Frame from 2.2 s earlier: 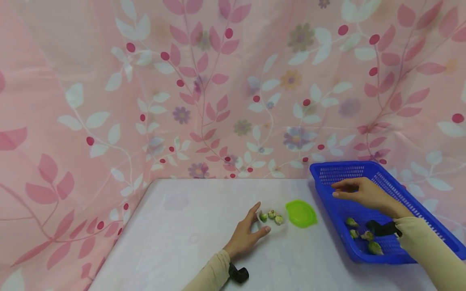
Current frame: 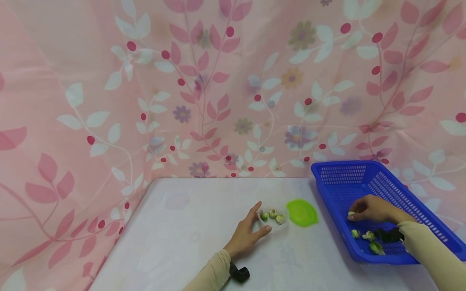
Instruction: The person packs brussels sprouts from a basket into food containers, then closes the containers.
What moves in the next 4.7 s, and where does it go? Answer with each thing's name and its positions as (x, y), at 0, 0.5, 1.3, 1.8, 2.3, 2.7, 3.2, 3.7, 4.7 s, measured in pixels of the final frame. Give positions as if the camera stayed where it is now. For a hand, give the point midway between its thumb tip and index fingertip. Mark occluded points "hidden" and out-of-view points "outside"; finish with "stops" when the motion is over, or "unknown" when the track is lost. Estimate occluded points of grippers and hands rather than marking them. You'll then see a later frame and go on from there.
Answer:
pale green brussels sprout: (351, 216) (348, 204) (341, 182) (315, 184) (293, 187) (282, 194) (273, 200) (271, 210) (269, 217)
right hand: (350, 217) (346, 207) (341, 184) (314, 186) (292, 190) (280, 198) (271, 203) (268, 212) (267, 219)

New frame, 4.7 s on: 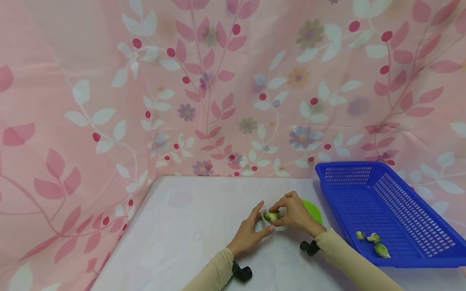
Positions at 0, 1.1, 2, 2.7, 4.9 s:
right hand: (270, 219) (269, 221) (272, 217) (303, 201) (358, 239)

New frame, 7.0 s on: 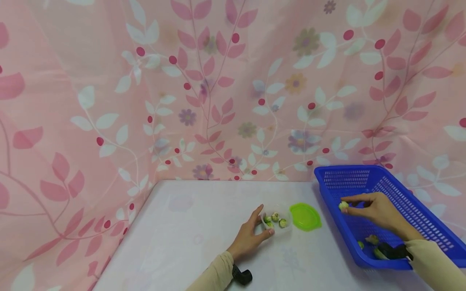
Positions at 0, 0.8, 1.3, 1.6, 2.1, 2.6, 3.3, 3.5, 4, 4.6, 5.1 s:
small pale brussels sprout: (344, 207) (324, 196) (311, 198) (301, 203) (281, 214) (279, 217) (278, 221) (277, 222) (276, 223) stops
right hand: (343, 206) (324, 197) (311, 199) (300, 204) (280, 216) (276, 219) (274, 225) (273, 225) (273, 226) (272, 226) (289, 214)

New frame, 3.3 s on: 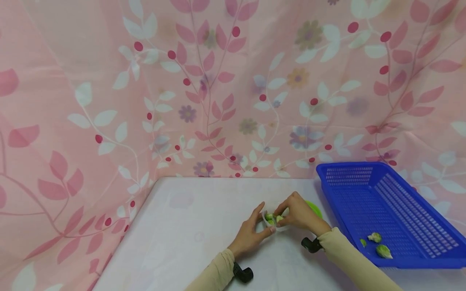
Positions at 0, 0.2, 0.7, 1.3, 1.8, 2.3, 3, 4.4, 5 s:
small green brussels sprout piece: (363, 242) (363, 242) (363, 242) (363, 242) (363, 242) (363, 242) (363, 242) hidden (354, 219)
right hand: (275, 222) (274, 223) (274, 224) (273, 224) (291, 212) (323, 196) (359, 232) (364, 244) (352, 222)

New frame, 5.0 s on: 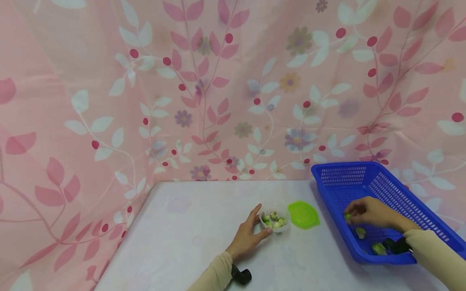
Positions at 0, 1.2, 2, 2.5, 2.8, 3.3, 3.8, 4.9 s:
small green brussels sprout piece: (348, 217) (338, 191) (312, 199) (292, 200) (283, 206) (278, 213) (274, 217) (272, 220)
right hand: (347, 220) (336, 192) (310, 200) (289, 202) (279, 207) (276, 214) (272, 218) (271, 220)

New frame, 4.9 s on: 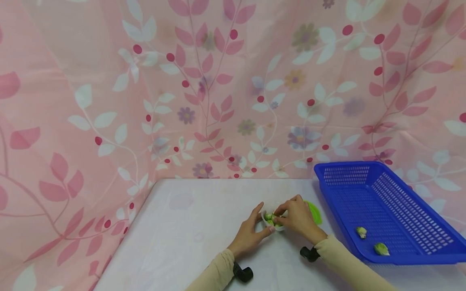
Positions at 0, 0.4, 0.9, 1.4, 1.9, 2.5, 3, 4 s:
pale brussels sprout with stem: (361, 232) (361, 232) (361, 232) (361, 232) (361, 232) (363, 234) (360, 235) (350, 216)
right hand: (273, 219) (276, 218) (319, 202) (348, 214) (356, 227) (362, 238) (360, 238) (347, 222)

